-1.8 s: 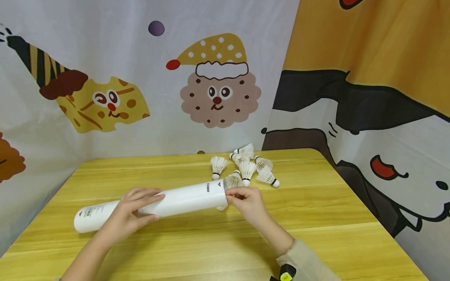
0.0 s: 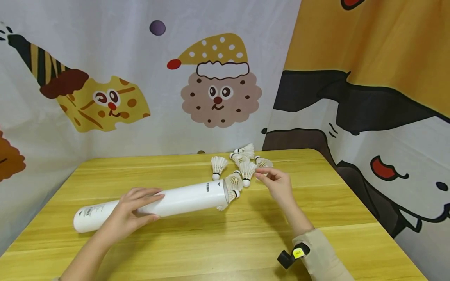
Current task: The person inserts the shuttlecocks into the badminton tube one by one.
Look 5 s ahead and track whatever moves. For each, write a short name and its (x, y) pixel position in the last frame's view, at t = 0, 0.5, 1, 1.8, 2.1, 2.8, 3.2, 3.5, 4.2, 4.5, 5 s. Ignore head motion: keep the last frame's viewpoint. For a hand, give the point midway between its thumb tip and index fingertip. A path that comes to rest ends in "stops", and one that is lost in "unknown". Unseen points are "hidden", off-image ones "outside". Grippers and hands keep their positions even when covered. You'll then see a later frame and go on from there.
white feather shuttlecock: (234, 180) (234, 180) (234, 180) (236, 181) (237, 184) (242, 180) (246, 179) (244, 182) (235, 190) (232, 190) (228, 192)
right hand: (257, 173) (251, 177) (244, 181) (245, 180) (248, 179) (255, 175) (259, 173) (258, 175) (246, 180) (242, 180) (234, 183)

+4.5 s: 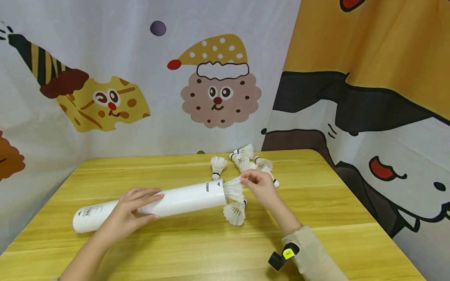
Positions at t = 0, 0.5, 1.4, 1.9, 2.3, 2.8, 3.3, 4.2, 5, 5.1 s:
right hand: (241, 180) (234, 183) (226, 189) (226, 191) (227, 187) (239, 179) (260, 171) (256, 162) (253, 168) (253, 168)

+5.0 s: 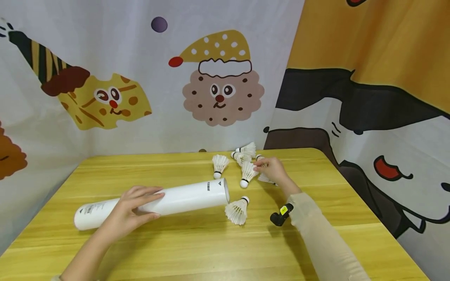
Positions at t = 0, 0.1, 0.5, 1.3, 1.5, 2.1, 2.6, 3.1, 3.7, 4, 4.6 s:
white feather shuttlecock: (248, 173) (248, 173) (249, 170) (250, 167) (249, 170) (241, 179) (234, 185) (231, 188) (230, 190) (228, 189) hidden
right hand: (255, 166) (255, 167) (257, 166) (265, 169) (264, 173) (257, 184) (247, 193) (238, 200) (232, 201) (229, 199) (226, 198)

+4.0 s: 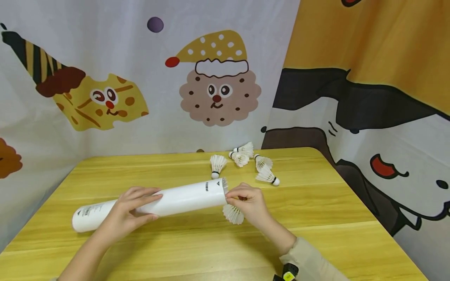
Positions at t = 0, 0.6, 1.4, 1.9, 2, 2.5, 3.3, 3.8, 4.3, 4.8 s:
right hand: (227, 199) (224, 198) (232, 190) (243, 174) (244, 171) (253, 156) (270, 156) (271, 160) (275, 160) (279, 157)

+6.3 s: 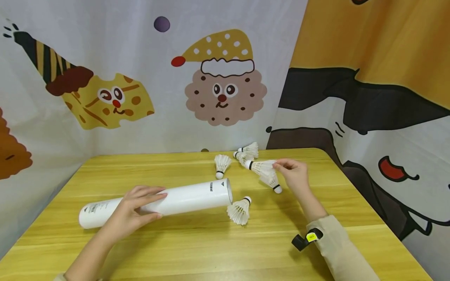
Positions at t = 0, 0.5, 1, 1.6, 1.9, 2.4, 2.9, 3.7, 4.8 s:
white feather shuttlecock: (261, 168) (253, 178) (244, 189) (236, 193) (233, 193) (231, 194) hidden hidden hidden
right hand: (275, 164) (267, 171) (257, 179) (242, 184) (235, 185) (230, 185) (227, 186) (233, 183) (268, 168)

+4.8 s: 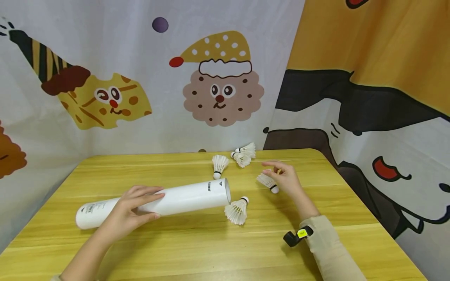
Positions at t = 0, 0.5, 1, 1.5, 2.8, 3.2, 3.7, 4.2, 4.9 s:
white feather shuttlecock: (268, 182) (268, 182) (268, 182) (269, 182) (257, 169) (245, 175) (233, 183) (228, 186) hidden
right hand: (265, 168) (268, 169) (269, 171) (272, 173) (266, 168) (258, 174) (244, 184) (235, 194) (229, 199)

